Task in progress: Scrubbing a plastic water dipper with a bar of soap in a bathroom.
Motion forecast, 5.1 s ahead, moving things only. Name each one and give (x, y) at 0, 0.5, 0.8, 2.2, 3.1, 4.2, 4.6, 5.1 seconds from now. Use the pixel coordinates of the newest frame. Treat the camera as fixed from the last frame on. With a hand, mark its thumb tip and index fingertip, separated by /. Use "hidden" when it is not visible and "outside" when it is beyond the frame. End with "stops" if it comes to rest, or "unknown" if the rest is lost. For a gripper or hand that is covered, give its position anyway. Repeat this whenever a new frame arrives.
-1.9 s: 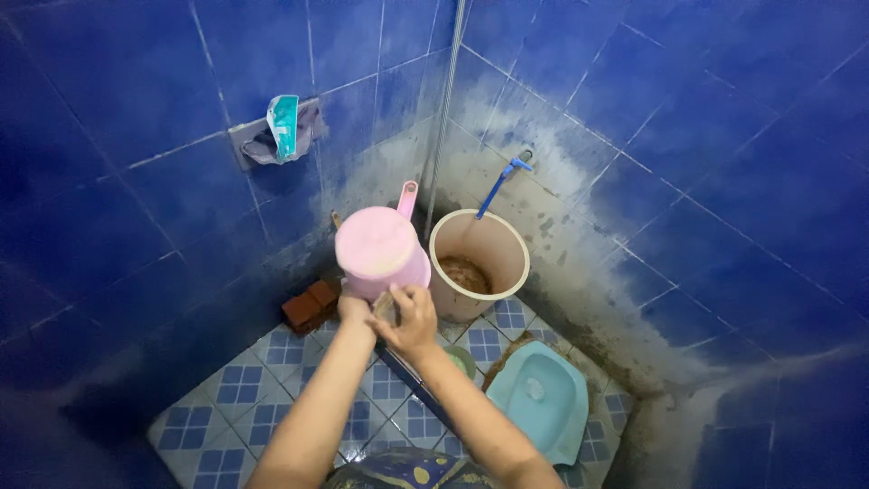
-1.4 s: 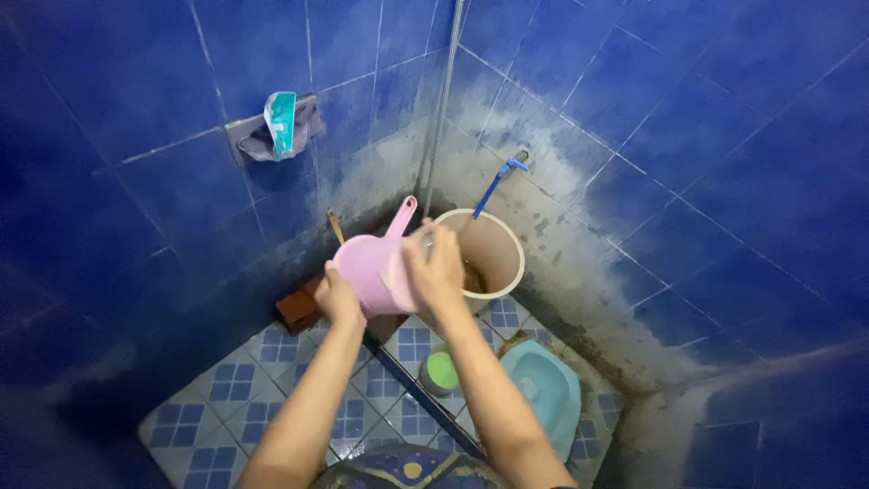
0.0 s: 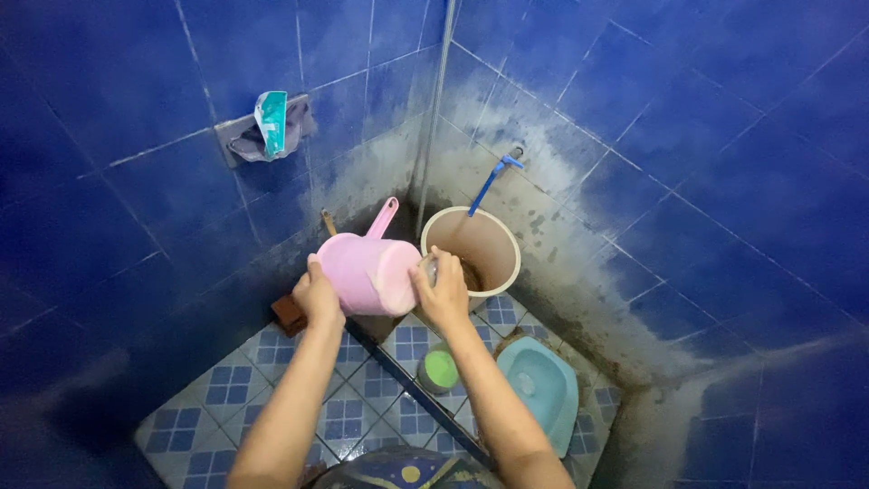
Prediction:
pink plastic water dipper: (369, 273) (370, 274) (372, 277) (373, 276) (372, 275) (392, 257) (376, 251) (387, 252)
beige hand scrub brush: (428, 270) (399, 305) (425, 277) (429, 262) (428, 256) (414, 282) (441, 257) (447, 294)
left hand: (311, 257)/(331, 263) (312, 257)/(331, 261) (316, 255)/(335, 261) (323, 252)/(338, 265) (318, 255)/(338, 263) (356, 252)/(373, 249) (355, 254)/(368, 263) (392, 302)/(395, 283)
right hand: (412, 270)/(433, 248) (380, 315)/(396, 289) (404, 278)/(424, 259) (410, 264)/(429, 246) (411, 252)/(432, 234) (403, 278)/(417, 261) (433, 250)/(459, 234) (445, 269)/(455, 245)

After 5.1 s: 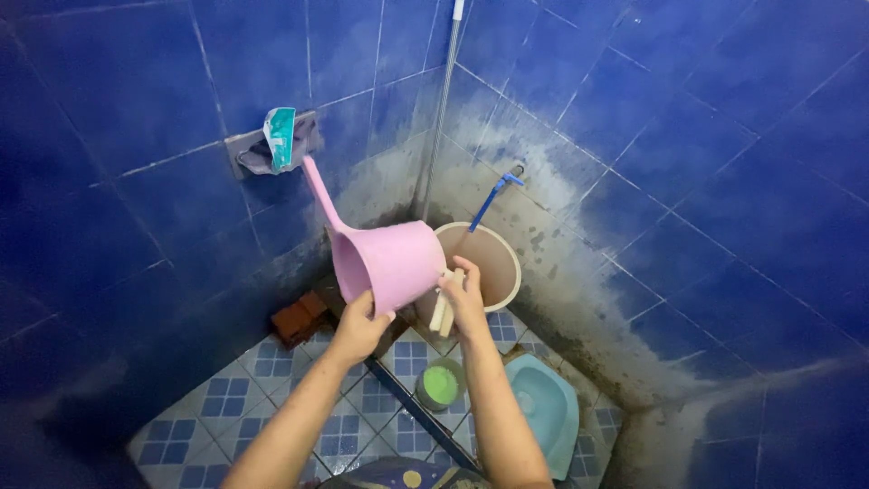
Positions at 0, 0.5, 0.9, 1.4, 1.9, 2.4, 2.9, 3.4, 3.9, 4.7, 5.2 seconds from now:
pink plastic water dipper: (388, 264) (399, 284) (412, 321) (406, 327) (403, 327) (392, 336) (389, 327) (397, 337) (406, 341) (395, 284) (399, 326)
beige hand scrub brush: (445, 306) (452, 305) (426, 272) (419, 277) (421, 277) (397, 298) (408, 272) (419, 280) (435, 291) (422, 263) (421, 284)
left hand: (392, 312)/(395, 294) (396, 317)/(398, 288) (391, 305)/(396, 305) (386, 297)/(390, 298) (388, 301)/(383, 308) (386, 304)/(386, 299) (369, 307)/(369, 306) (368, 312)/(373, 313) (373, 334)/(376, 332) (396, 298)/(398, 294) (369, 294)/(370, 298)
right hand: (444, 281)/(453, 258) (444, 288)/(460, 264) (418, 289)/(422, 253) (410, 291)/(419, 261) (409, 288)/(417, 260) (397, 302)/(400, 274) (396, 284)/(398, 262) (411, 285)/(414, 263) (441, 276)/(427, 264) (398, 292)/(422, 242) (414, 288)/(421, 264)

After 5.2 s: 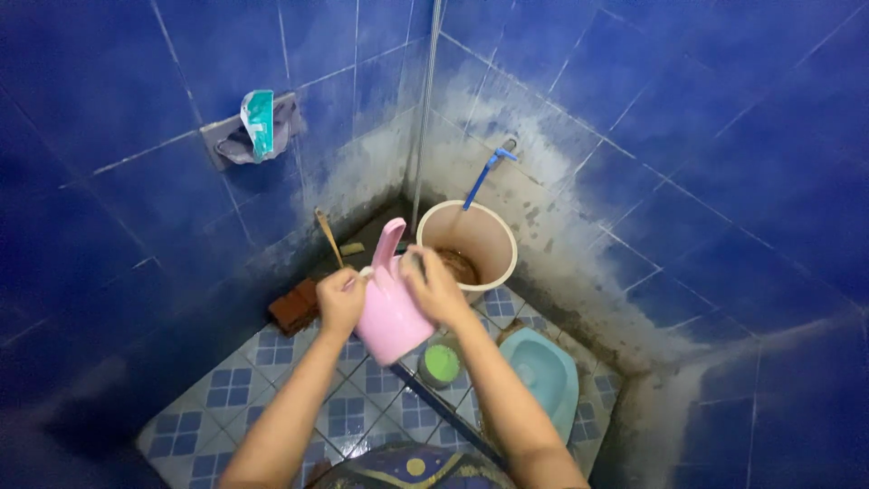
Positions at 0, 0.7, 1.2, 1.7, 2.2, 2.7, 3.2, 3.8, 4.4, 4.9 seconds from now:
pink plastic water dipper: (392, 310) (382, 327) (383, 334) (367, 343) (368, 333) (359, 327) (367, 320) stops
beige hand scrub brush: (411, 266) (418, 252) (410, 238) (411, 237) (407, 238) (413, 273) (407, 300) (407, 305) stops
right hand: (404, 271)/(410, 246) (417, 270)/(423, 234) (411, 256)/(398, 239) (415, 260)/(398, 242) (416, 256)/(401, 236) (420, 281)/(404, 242) (407, 309)/(386, 264) (412, 315)/(388, 262) (419, 313)/(401, 278) (424, 327)/(395, 264)

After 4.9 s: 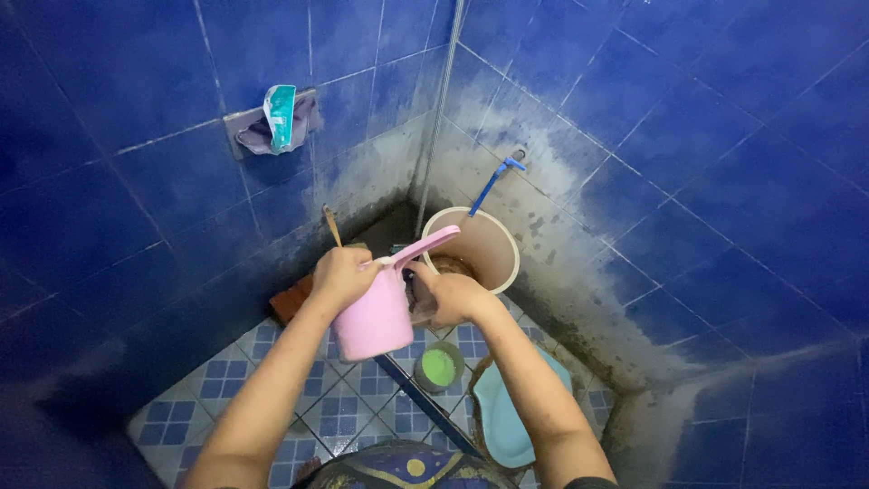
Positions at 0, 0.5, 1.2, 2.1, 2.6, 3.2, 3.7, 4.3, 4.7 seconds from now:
pink plastic water dipper: (375, 310) (382, 313) (388, 316) (387, 306) (364, 323) (357, 324) (348, 328) stops
beige hand scrub brush: (422, 304) (435, 322) (416, 329) (407, 323) (412, 312) (406, 305) (406, 308) (403, 310) (400, 316)
left hand: (381, 263)/(370, 267) (381, 269)/(366, 278) (374, 281)/(364, 290) (368, 285)/(358, 296) (372, 274)/(360, 281) (376, 278)/(359, 285) (369, 281)/(356, 285) (369, 282)/(355, 287) (371, 286)/(354, 292)
right hand: (432, 326)/(407, 263) (439, 326)/(399, 265) (423, 331)/(387, 273) (407, 331)/(390, 279) (429, 324)/(392, 277) (414, 300)/(383, 276) (421, 313)/(391, 287) (416, 324)/(393, 284) (415, 318)/(385, 282)

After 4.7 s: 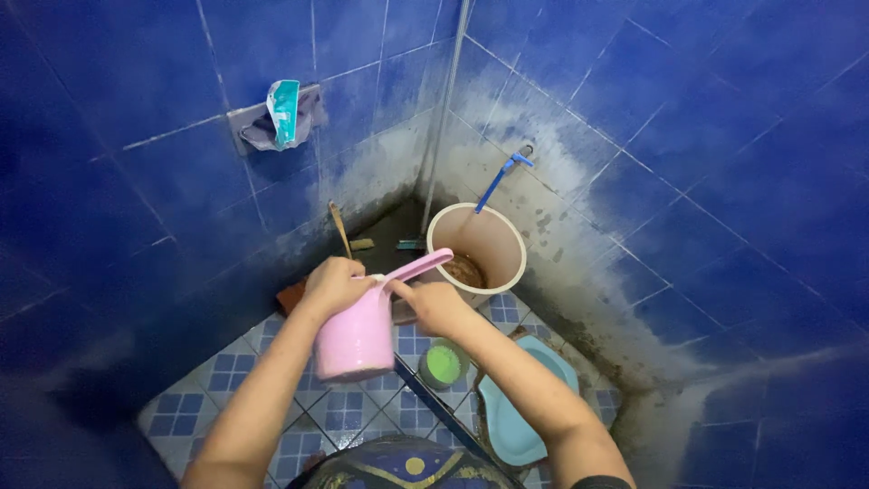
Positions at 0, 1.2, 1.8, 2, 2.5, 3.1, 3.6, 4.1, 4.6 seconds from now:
pink plastic water dipper: (357, 327) (358, 328) (363, 334) (362, 337) (361, 337) (367, 336) (367, 337) (372, 346) (374, 350)
beige hand scrub brush: (405, 311) (401, 308) (407, 296) (420, 277) (418, 291) (414, 295) (419, 292) (418, 285) (424, 276)
left hand: (375, 281)/(359, 287) (372, 278)/(356, 286) (373, 279)/(358, 286) (375, 279)/(359, 287) (376, 282)/(358, 290) (378, 282)/(361, 291) (377, 280)/(359, 290) (379, 286)/(364, 301) (383, 287)/(375, 302)
right hand: (420, 313)/(390, 277) (412, 310)/(387, 275) (424, 305)/(406, 259) (431, 288)/(425, 242) (426, 302)/(426, 251) (427, 305)/(422, 253) (425, 304)/(424, 250) (427, 298)/(425, 230) (429, 286)/(427, 222)

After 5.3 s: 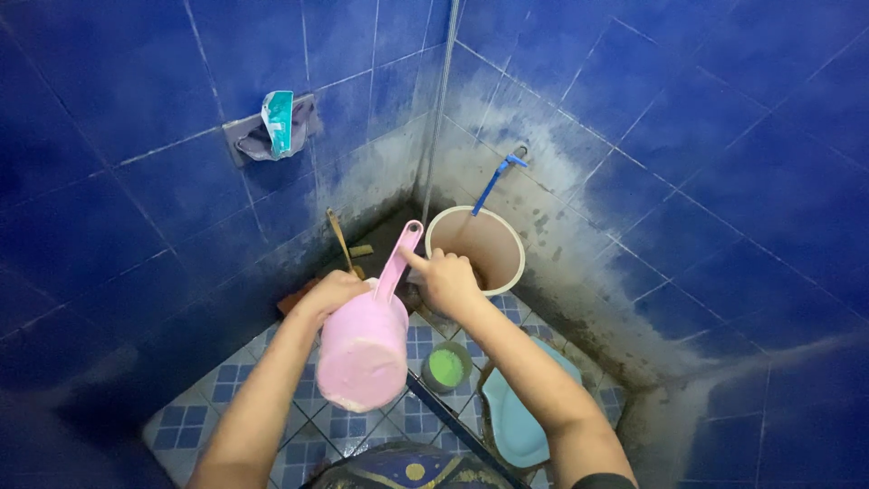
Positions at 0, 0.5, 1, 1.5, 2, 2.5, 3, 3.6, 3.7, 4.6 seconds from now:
pink plastic water dipper: (364, 346) (365, 353) (363, 340) (376, 334) (376, 323) (374, 334) (383, 334) (368, 319) (371, 317) (401, 326)
beige hand scrub brush: (417, 276) (430, 279) (428, 286) (413, 299) (398, 320) (387, 331) (379, 287) (398, 317) (412, 314) (438, 326)
left hand: (377, 285)/(367, 301) (377, 292)/(370, 307) (356, 279)/(359, 296) (369, 278)/(361, 295) (372, 276)/(354, 292) (362, 286)/(357, 300) (360, 280)/(362, 291) (348, 284)/(338, 302) (353, 287)/(344, 304) (393, 292)/(376, 304)
right hand: (428, 280)/(403, 244) (438, 270)/(415, 231) (434, 304)/(419, 251) (420, 317)/(404, 253) (413, 331)/(378, 275) (404, 341)/(373, 300) (378, 303)/(382, 273) (396, 335)/(396, 309) (406, 329)/(408, 306) (431, 336)/(442, 315)

